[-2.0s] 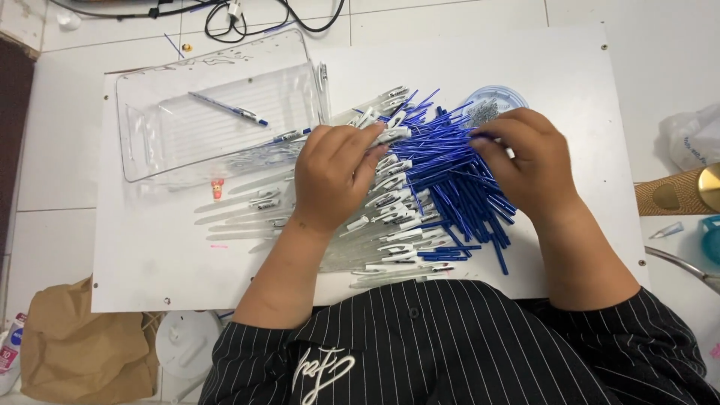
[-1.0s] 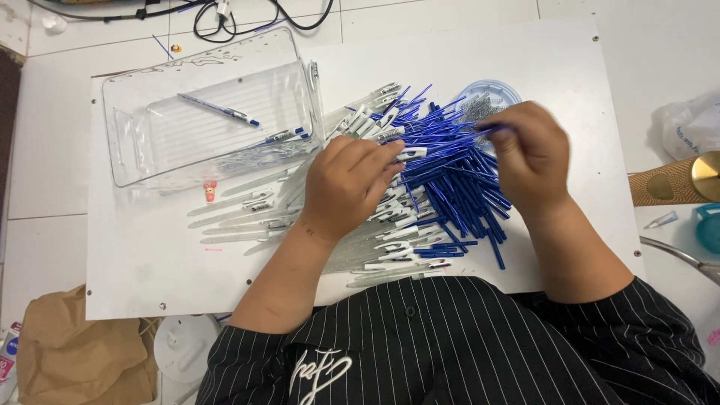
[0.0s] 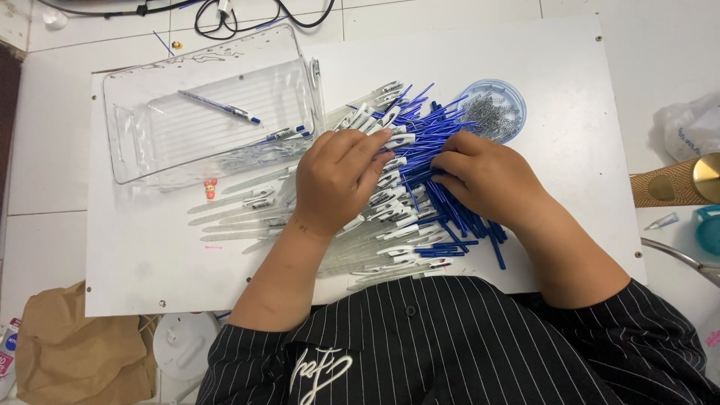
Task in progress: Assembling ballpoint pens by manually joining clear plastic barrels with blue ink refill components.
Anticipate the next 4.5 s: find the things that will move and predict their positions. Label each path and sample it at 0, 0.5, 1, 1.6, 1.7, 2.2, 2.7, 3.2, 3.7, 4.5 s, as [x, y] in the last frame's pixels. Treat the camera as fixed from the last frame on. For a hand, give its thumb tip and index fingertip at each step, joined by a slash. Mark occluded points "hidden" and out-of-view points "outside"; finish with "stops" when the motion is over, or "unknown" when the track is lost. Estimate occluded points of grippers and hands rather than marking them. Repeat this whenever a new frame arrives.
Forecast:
clear pen barrel with white clip: [379, 144] [380, 143] [382, 148] [403, 168] [403, 167] [408, 176] [411, 179] [269, 100] hidden hidden
dark blue plastic tube: hidden [463, 144] [449, 141] [452, 160] [452, 161] [450, 173] hidden hidden hidden hidden
left hand: [388, 151]/[390, 129] [387, 152]/[391, 130] [391, 156]/[396, 133] [407, 169]/[421, 143] [407, 171]/[419, 142] [405, 180]/[415, 168] [410, 181]/[414, 162] [277, 101]/[275, 90] [265, 97]/[255, 113] [289, 99]/[293, 89]
right hand: [445, 179]/[438, 165] [471, 145]/[465, 137] [472, 135]/[471, 129] [450, 163]/[450, 149] [451, 164]/[450, 154] [450, 167]/[447, 174] [464, 160]/[448, 187] [480, 127]/[471, 122] [455, 144]/[458, 151] [463, 133]/[463, 138]

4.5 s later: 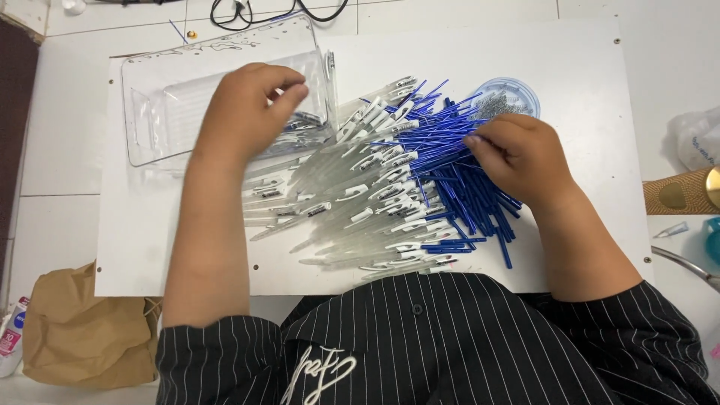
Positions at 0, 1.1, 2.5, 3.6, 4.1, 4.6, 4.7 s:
clear pen barrel with white clip: hidden [390, 129] [405, 157] [389, 129] [398, 134] [403, 144] [404, 145]
thin blue ink refill: hidden hidden hidden [482, 128] [504, 113] [540, 108] [540, 108]
left hand: [298, 94]/[302, 84] [388, 135]/[386, 128] [405, 160]/[406, 150] [388, 138]/[388, 131] [396, 142]/[394, 133] [403, 151]/[399, 142] [405, 152]/[401, 143]
right hand: [472, 134]/[472, 139] [515, 112]/[515, 98] [483, 159]/[480, 147] [491, 138]/[493, 121] [539, 105]/[533, 98] [606, 90]/[603, 87] [607, 91]/[604, 87]

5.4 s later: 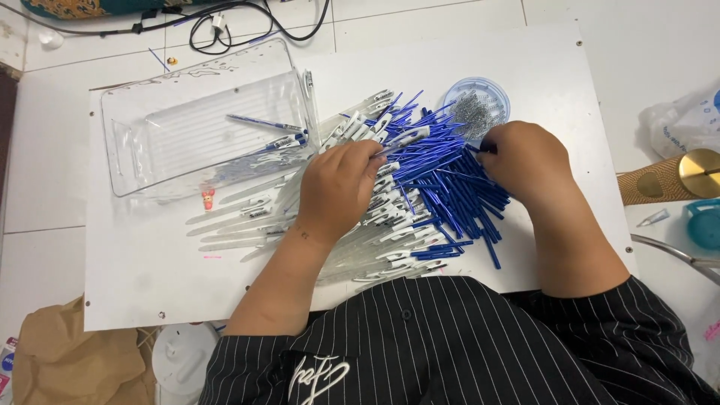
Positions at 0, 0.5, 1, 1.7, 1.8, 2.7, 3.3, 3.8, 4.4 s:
clear pen barrel with white clip: [382, 150] [384, 152] [395, 163] [388, 157] [386, 156] [394, 161] [234, 122] hidden hidden
dark blue plastic tube: [475, 149] [478, 139] [462, 150] [454, 142] [453, 144] [446, 153] hidden hidden hidden
left hand: [382, 156]/[381, 147] [381, 158]/[384, 149] [392, 168]/[394, 160] [384, 162]/[386, 154] [382, 163]/[386, 155] [383, 166]/[396, 156] [229, 134]/[238, 122] [274, 106]/[268, 119] [353, 193]/[348, 174]
right hand: [494, 159]/[492, 145] [471, 141]/[467, 131] [451, 151]/[450, 144] [467, 138]/[460, 139] [463, 140]/[455, 138] [447, 152]/[439, 154] [478, 126]/[468, 120] [452, 139]/[451, 133] [480, 110]/[482, 107]

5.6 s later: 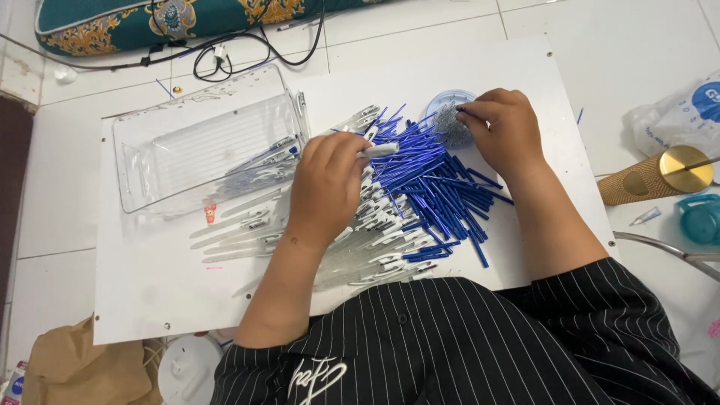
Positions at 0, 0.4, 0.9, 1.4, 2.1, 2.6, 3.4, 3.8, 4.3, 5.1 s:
clear pen barrel with white clip: [360, 155] [365, 156] [377, 165] [366, 158] [371, 166] [394, 179] [364, 163] [369, 166] [368, 166] [375, 168]
thin blue ink refill: hidden hidden hidden hidden [463, 194] [502, 147] hidden hidden hidden hidden
left hand: [361, 157]/[371, 145] [360, 163]/[373, 146] [371, 171]/[382, 154] [363, 166]/[370, 148] [368, 173]/[380, 154] [390, 186]/[403, 169] [365, 170]/[372, 156] [368, 170]/[378, 155] [366, 172]/[376, 155] [374, 173]/[384, 158]
right hand: [466, 113]/[464, 108] [458, 125]/[458, 115] [419, 161]/[420, 146] [447, 183]/[444, 169] [459, 170]/[446, 154] [473, 152]/[449, 146] [436, 198]/[439, 180] [442, 202]/[442, 188] [453, 207]/[455, 188] [457, 189]/[455, 173]

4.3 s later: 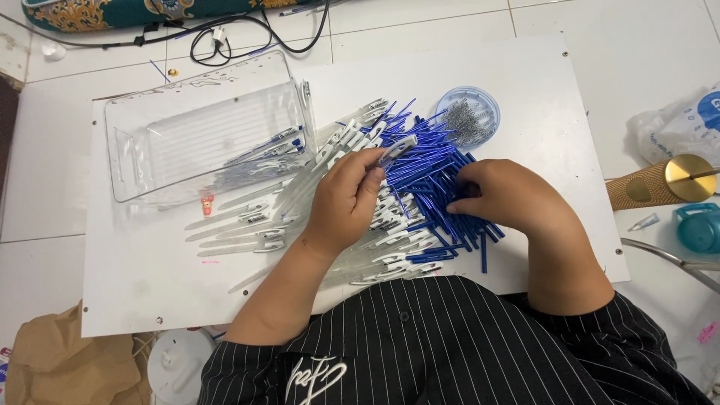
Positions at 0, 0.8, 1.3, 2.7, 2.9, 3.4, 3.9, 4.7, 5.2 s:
clear pen barrel with white clip: [379, 163] [386, 166] [386, 167] [391, 172] [392, 171] [395, 175] [401, 181] stops
dark blue plastic tube: hidden hidden hidden hidden [468, 168] [456, 163] [482, 155] [465, 155] [460, 163]
left hand: [377, 169]/[387, 151] [385, 170]/[396, 155] [387, 173]/[397, 158] [390, 177]/[399, 164] [392, 177]/[400, 163] [396, 181]/[405, 167] [398, 187]/[411, 172] stops
right hand: [461, 208]/[463, 188] [466, 189]/[463, 172] [465, 190]/[463, 179] [466, 193]/[470, 179] [465, 177]/[469, 162] [463, 172]/[463, 154] [484, 160]/[499, 143] [474, 146]/[465, 135] [451, 166]/[452, 156]

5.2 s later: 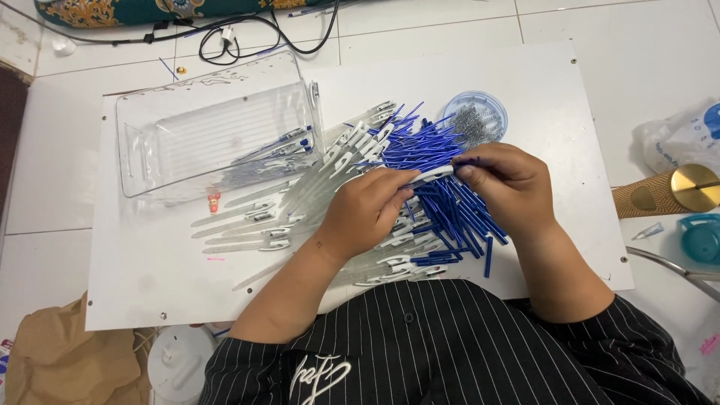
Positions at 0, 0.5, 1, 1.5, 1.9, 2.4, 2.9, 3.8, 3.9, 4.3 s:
clear pen barrel with white clip: [408, 182] [406, 183] [411, 185] [410, 184] [258, 108] hidden hidden hidden hidden hidden
clear pen barrel with white clip: hidden hidden hidden hidden hidden hidden hidden [343, 161] [369, 166] [390, 175]
left hand: [406, 191]/[419, 173] [404, 190]/[415, 174] [408, 192]/[417, 177] [408, 192]/[417, 177] [252, 118]/[256, 98] [289, 131]/[298, 118] [321, 171]/[310, 171] [352, 166]/[345, 158] [377, 169]/[374, 159] [394, 181]/[402, 167]
right hand: [458, 166]/[459, 157] [458, 170]/[459, 162] [458, 165]/[451, 166] [464, 168]/[456, 170] [561, 117]/[552, 110] [512, 135]/[509, 134] [510, 119]/[513, 117] [492, 115]/[486, 107] [488, 116]/[482, 105] [450, 173]/[448, 161]

